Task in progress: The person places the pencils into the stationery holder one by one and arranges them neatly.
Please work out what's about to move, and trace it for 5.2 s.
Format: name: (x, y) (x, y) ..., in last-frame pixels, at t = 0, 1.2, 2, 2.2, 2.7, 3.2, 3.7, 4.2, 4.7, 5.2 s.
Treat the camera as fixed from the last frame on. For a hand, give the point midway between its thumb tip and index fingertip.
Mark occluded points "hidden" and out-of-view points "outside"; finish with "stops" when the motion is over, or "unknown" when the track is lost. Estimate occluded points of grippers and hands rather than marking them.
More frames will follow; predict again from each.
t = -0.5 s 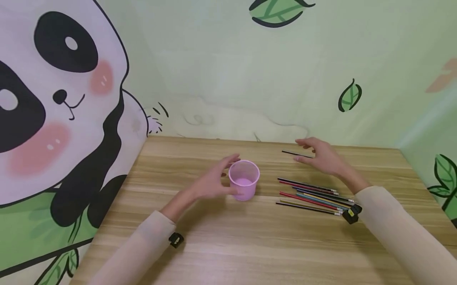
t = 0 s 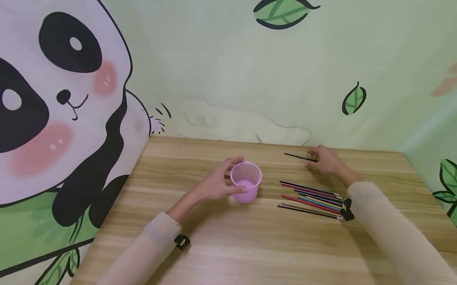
black pencil with silver stripes: (302, 158) (301, 161) (294, 145) (289, 138) (267, 134) (251, 151) (246, 163) (245, 169) stops
right hand: (297, 156) (298, 163) (286, 144) (281, 138) (261, 136) (246, 151) (241, 164) stops

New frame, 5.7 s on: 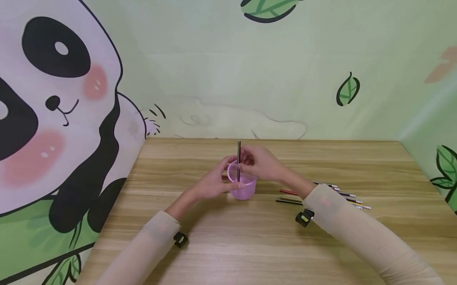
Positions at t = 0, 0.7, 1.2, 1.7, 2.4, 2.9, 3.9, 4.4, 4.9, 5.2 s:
black pencil with silver stripes: (300, 182) (300, 182) (300, 182) (300, 182) (301, 182) (303, 182) (301, 178) (299, 179) (296, 166) (285, 151)
right hand: (236, 164) (252, 151) (278, 160) (286, 173) (285, 175) (286, 175) (285, 176) (286, 175) (287, 156) (282, 143)

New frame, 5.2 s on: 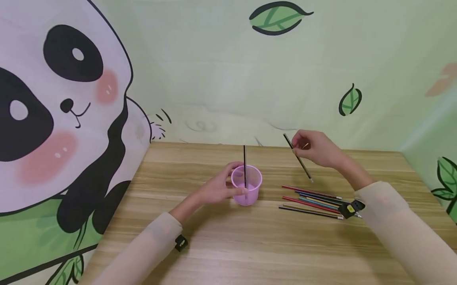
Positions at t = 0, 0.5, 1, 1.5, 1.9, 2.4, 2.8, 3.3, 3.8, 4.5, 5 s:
black pencil with silver stripes: (298, 158) (281, 145) (259, 148) (255, 161) (253, 168) (250, 171) stops
right hand: (286, 149) (274, 136) (255, 138) (253, 150) (249, 159) (247, 162) (246, 161) (246, 161) (246, 161) (253, 158) (275, 170)

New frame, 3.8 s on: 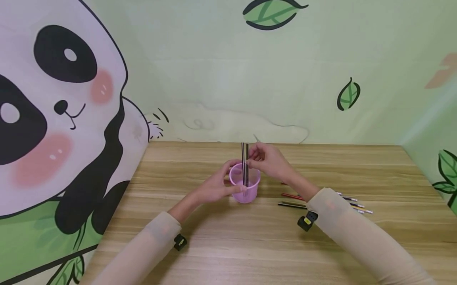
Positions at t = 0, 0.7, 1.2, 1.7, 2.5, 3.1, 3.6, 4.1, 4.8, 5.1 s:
red striped pencil: (293, 188) (293, 188) (293, 188) (293, 188) (307, 190) (303, 181) (294, 165) (273, 143) (252, 158) (251, 164)
right hand: (244, 159) (250, 156) (273, 167) (285, 179) (281, 180) (281, 171) (276, 148) (267, 125) (251, 139) (249, 146)

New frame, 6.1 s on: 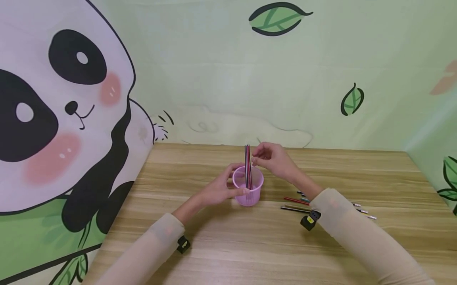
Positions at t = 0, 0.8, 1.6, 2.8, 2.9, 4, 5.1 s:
dark blue striped pencil: (326, 199) (326, 199) (326, 199) (326, 199) (326, 197) (293, 164) (248, 165)
right hand: (249, 157) (271, 168) (293, 186) (291, 186) (291, 183) (280, 140) (249, 141)

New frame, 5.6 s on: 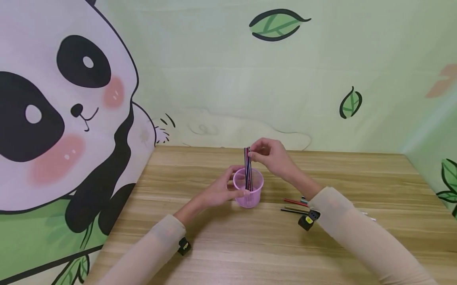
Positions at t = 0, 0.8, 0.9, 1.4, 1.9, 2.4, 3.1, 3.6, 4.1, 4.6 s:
dark blue striped pencil: (330, 204) (330, 204) (330, 204) (330, 204) (330, 204) (330, 204) (331, 204) (335, 196) (325, 179) (297, 169)
right hand: (246, 152) (245, 156) (246, 156) (261, 163) (286, 178) (297, 191) (295, 191) (300, 180) (300, 156) (290, 141)

